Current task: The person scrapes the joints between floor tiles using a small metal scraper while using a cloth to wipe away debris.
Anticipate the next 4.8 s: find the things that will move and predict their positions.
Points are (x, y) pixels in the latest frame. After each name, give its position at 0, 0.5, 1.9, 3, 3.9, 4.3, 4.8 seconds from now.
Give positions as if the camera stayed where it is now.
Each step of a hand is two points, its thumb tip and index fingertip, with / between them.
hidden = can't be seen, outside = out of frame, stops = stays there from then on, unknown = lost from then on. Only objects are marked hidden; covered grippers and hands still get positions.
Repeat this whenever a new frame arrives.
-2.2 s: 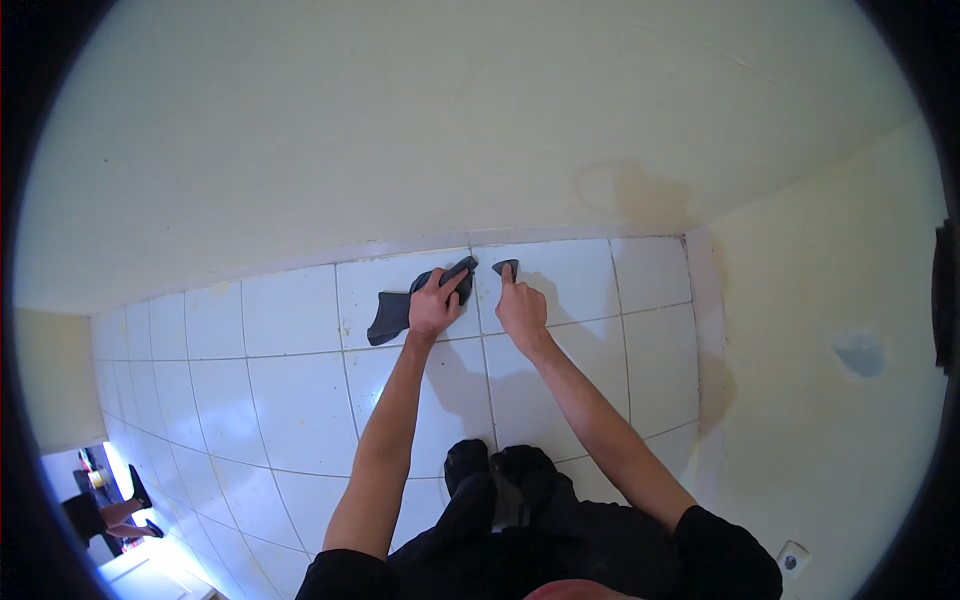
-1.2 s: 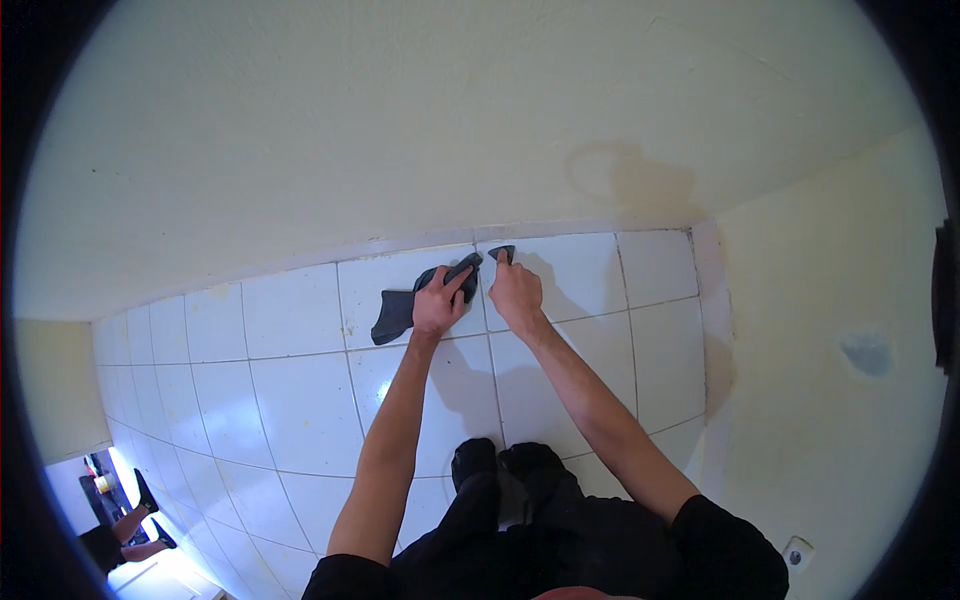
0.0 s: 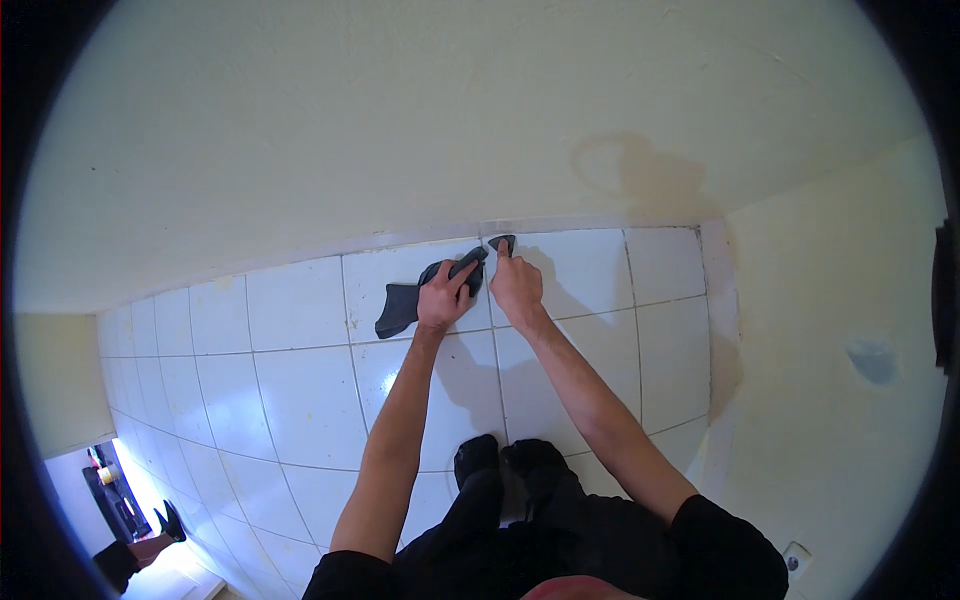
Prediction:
dark gray cloth: (425, 289) (423, 289) (467, 267) (462, 278) (412, 349) (440, 314) (454, 294)
small metal scraper: (504, 250) (499, 251) (577, 282) (576, 287) (436, 335) (553, 268) (559, 257)
left hand: (464, 287)/(476, 262) (462, 287)/(472, 263) (510, 267)/(520, 247) (504, 264)/(511, 242) (400, 335)/(424, 314) (476, 306)/(493, 276) (499, 280)/(516, 255)
right hand: (501, 276)/(506, 245) (496, 272)/(503, 245) (573, 295)/(576, 270) (573, 300)/(582, 275) (445, 346)/(432, 327) (556, 278)/(550, 290) (559, 250)/(556, 272)

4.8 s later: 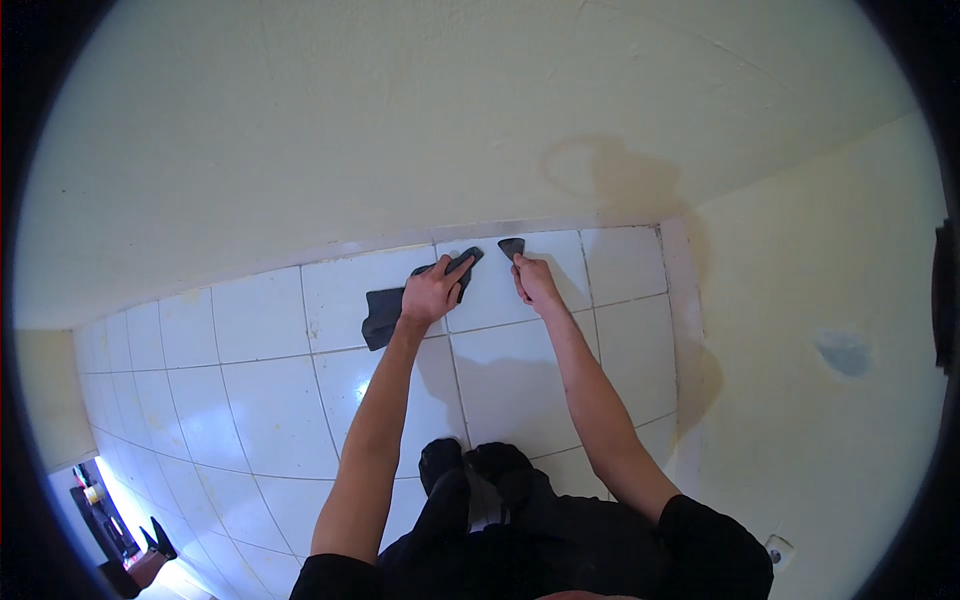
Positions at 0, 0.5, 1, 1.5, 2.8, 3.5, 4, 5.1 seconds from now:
dark gray cloth: (411, 298) (411, 299) (412, 299) (412, 298) (410, 298) (411, 297) (410, 297) (475, 289)
small metal scraper: (516, 258) (514, 255) (513, 255) (514, 255) (516, 258) (513, 255) (512, 256) (472, 272)
left hand: (455, 283)/(472, 258) (453, 283)/(471, 259) (452, 284)/(470, 259) (455, 285)/(472, 259) (453, 288)/(471, 260) (452, 287)/(470, 261) (450, 286)/(469, 261) (520, 299)/(538, 273)
right hand: (516, 251)/(514, 273) (513, 249)/(513, 270) (511, 248)/(509, 270) (512, 248)/(508, 272) (517, 254)/(516, 281) (513, 252)/(507, 278) (512, 251)/(508, 278) (481, 291)/(482, 275)

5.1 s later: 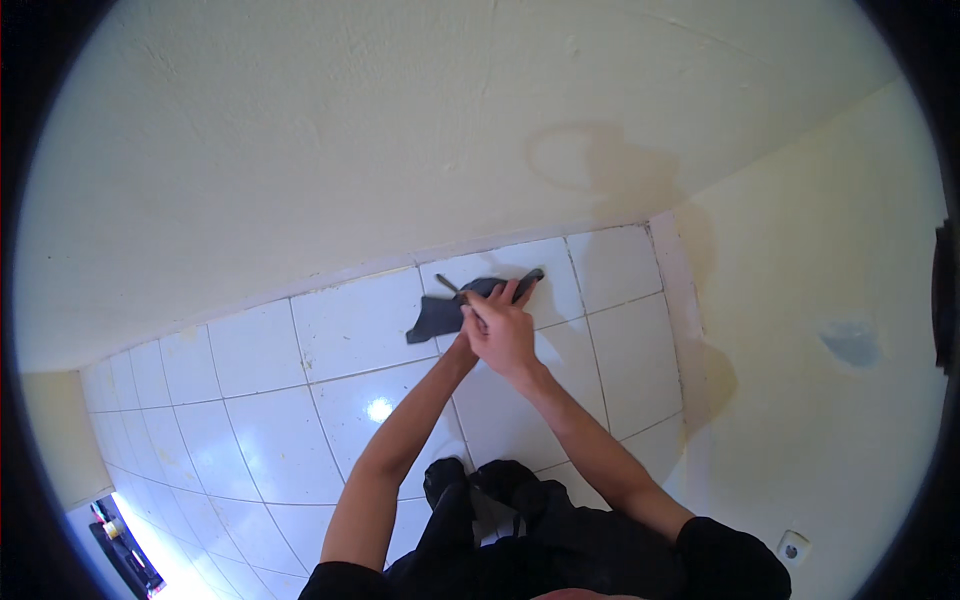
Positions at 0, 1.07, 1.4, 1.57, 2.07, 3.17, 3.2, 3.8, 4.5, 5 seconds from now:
dark gray cloth: (466, 304) (384, 337) (487, 278) (472, 279) (382, 325) stops
small metal scraper: (458, 292) (560, 302) (569, 301) (566, 300) (501, 283) (488, 270) (485, 274) (472, 279) (470, 272) (463, 274)
left hand: (513, 311)/(528, 284) (405, 329)/(405, 288) (535, 275)/(557, 252) (515, 273)/(532, 246) (399, 304)/(407, 272) stops
right hand: (467, 311)/(468, 295) (553, 310)/(544, 312) (564, 309)/(553, 313) (561, 309)/(550, 313) (500, 284)/(499, 299) (485, 266)/(489, 286) (482, 267)/(486, 288) (473, 271)/(475, 295) (470, 265)/(472, 286) (459, 267)/(462, 287)

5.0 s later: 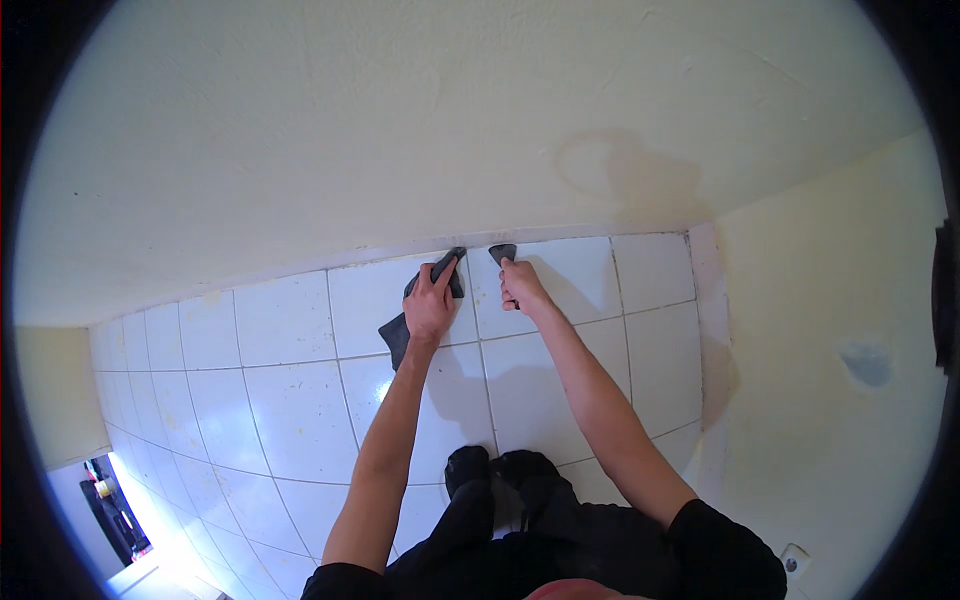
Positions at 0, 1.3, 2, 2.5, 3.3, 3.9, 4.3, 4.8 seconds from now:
dark gray cloth: (417, 306) (416, 308) (414, 311) (416, 309) (433, 317) (474, 280) (393, 317) (457, 268)
small metal scraper: (506, 264) (493, 266) (493, 266) (489, 263) (503, 292) (598, 306) stops
left hand: (444, 288)/(455, 259) (444, 290)/(452, 260) (434, 293)/(442, 261) (438, 291)/(445, 260) (466, 308)/(479, 271) (525, 273)/(537, 248) (413, 304)/(406, 263) (496, 265)/(509, 253)
right hand: (502, 257)/(504, 277) (492, 258)/(494, 279) (490, 256)/(492, 276) (484, 254)/(487, 275) (504, 303)/(500, 313) (592, 315)/(590, 323) stops

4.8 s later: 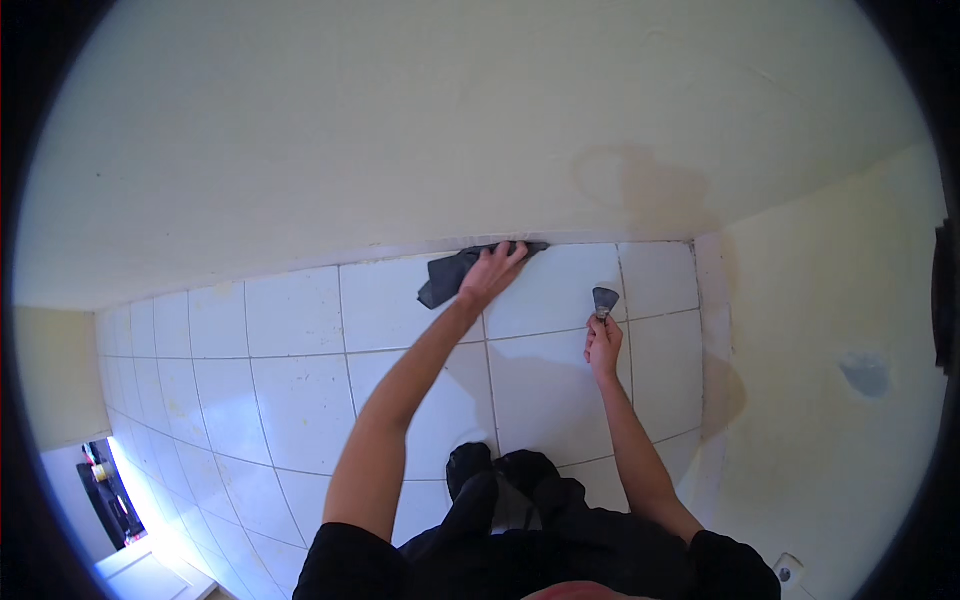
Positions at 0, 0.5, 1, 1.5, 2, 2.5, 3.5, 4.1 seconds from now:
dark gray cloth: (468, 268) (366, 320) (512, 320) (435, 317) (512, 335) (412, 315) (382, 349) (582, 336)
small metal scraper: (603, 309) (602, 307) (602, 308) (602, 307) (613, 309) (611, 311) (402, 336) (593, 442)
left hand: (507, 267)/(520, 256) (397, 305)/(388, 281) (551, 323)/(575, 300) (435, 298)/(438, 261) (563, 346)/(591, 333) (423, 294)/(425, 260) (372, 337)/(387, 311) (613, 349)/(634, 330)
right hand: (593, 316)/(591, 327) (593, 314)/(590, 325) (593, 314)/(589, 325) (594, 315)/(589, 325) (610, 315)/(599, 324) (606, 315)/(597, 325) (421, 358)/(414, 347) (597, 444)/(584, 445)

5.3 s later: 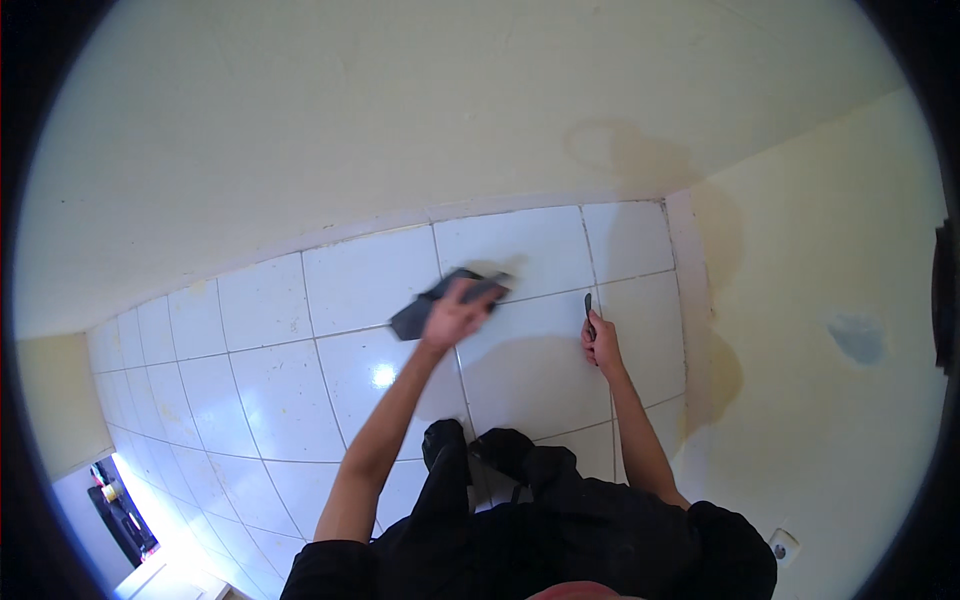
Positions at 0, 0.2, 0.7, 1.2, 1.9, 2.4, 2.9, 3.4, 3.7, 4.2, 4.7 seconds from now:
dark gray cloth: (441, 303) (498, 293) (369, 295) (464, 330) (367, 292) (479, 313) (414, 270) (374, 316) (375, 305) stops
small metal scraper: (590, 316) (590, 318) (591, 315) (591, 314) (596, 317) (593, 316) (596, 318) (572, 313) (498, 282) (473, 252) (470, 247)
left hand: (481, 313)/(495, 291) (552, 302)/(569, 288) (379, 273)/(380, 253) (514, 345)/(529, 327) (374, 261)/(377, 250) (528, 324)/(539, 316) (431, 250)/(432, 241) (401, 288)/(406, 277) (405, 271)/(407, 262) stops
right hand: (593, 308)/(591, 338) (595, 311)/(592, 339) (594, 312)/(590, 340) (597, 309)/(590, 337) (602, 313)/(594, 339) (597, 312)/(591, 338) (599, 315)/(593, 342) (573, 322)/(568, 324) (513, 299)/(500, 274) (479, 273)/(471, 247) (479, 271)/(472, 241)

